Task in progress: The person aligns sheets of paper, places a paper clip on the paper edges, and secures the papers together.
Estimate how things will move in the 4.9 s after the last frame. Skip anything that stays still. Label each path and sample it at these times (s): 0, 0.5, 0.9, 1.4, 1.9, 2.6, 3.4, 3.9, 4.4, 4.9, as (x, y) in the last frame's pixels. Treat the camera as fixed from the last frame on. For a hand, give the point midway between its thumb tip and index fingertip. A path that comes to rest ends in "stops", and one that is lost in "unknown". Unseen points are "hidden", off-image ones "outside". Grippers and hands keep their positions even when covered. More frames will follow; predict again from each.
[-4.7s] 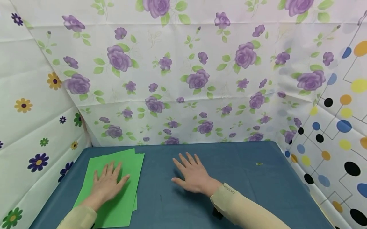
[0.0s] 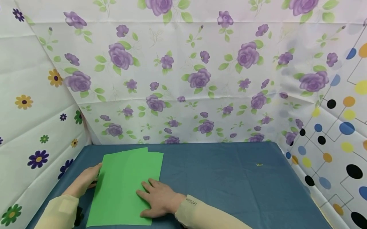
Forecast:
stack of green paper sheets: (127, 184) (137, 184) (148, 183) (165, 184) (183, 184) (195, 184) (194, 184) (192, 183) stops
left hand: (100, 163) (110, 162) (121, 161) (139, 161) (157, 161) (167, 160) (161, 161) (159, 164) stops
right hand: (137, 200) (145, 199) (156, 198) (173, 197) unknown

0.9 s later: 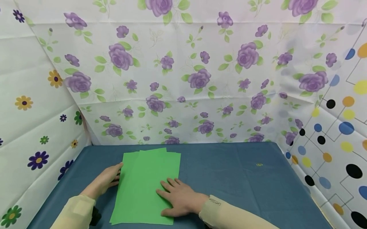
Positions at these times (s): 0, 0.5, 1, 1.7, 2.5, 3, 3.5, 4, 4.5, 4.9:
stack of green paper sheets: (148, 184) (165, 184) (183, 184) (195, 184) (195, 184) (192, 183) stops
left hand: (122, 162) (139, 162) (157, 161) (167, 161) (161, 162) (159, 164) stops
right hand: (157, 199) (174, 198) unknown

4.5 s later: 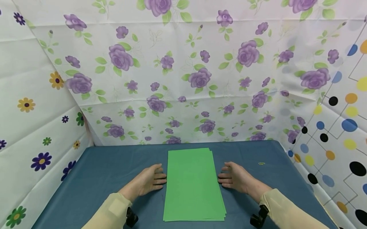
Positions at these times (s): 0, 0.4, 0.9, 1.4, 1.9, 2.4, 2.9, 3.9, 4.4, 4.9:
stack of green paper sheets: (192, 183) (192, 182) (192, 182) (192, 181) (193, 180) (192, 179) (191, 178) (191, 179) (191, 178) (192, 170)
left hand: (161, 165) (161, 166) (161, 166) (164, 167) (171, 172) (170, 171) (169, 171) (173, 172) (171, 171) (171, 168)

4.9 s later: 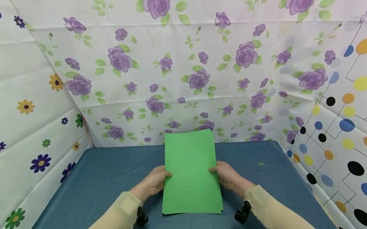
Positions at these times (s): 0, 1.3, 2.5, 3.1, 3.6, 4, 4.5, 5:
stack of green paper sheets: (191, 171) (191, 148) (191, 146) (191, 147) stops
left hand: (171, 168) (170, 151) (169, 150) (169, 151) (169, 147) (169, 140) (167, 133) (169, 134)
right hand: (206, 165) (207, 149) unknown

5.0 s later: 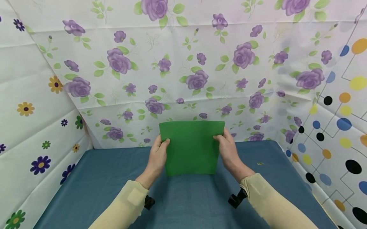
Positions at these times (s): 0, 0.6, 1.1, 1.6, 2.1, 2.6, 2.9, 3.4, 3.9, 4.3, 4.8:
stack of green paper sheets: (192, 149) (193, 150) (192, 150) (193, 150) (193, 150) (192, 150) (193, 150) (192, 149) (193, 149) (190, 151) (191, 159)
left hand: (168, 134) (171, 138) (172, 139) (172, 138) (172, 139) (171, 139) (172, 139) (172, 141) (173, 150) (171, 150) (171, 155)
right hand: (211, 131) (211, 134) (206, 114) (168, 126) (173, 126) (212, 119) (216, 121) (211, 139) (210, 147) (209, 146) (210, 152)

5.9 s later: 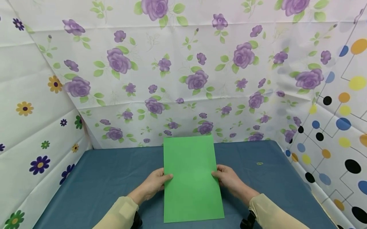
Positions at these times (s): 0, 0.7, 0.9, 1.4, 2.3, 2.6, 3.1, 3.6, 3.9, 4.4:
left hand: (172, 172) (171, 173) (171, 173) (172, 174) (172, 174) (171, 171) (170, 164) stops
right hand: (208, 169) (207, 171) (207, 171) (208, 172) (206, 161) stops

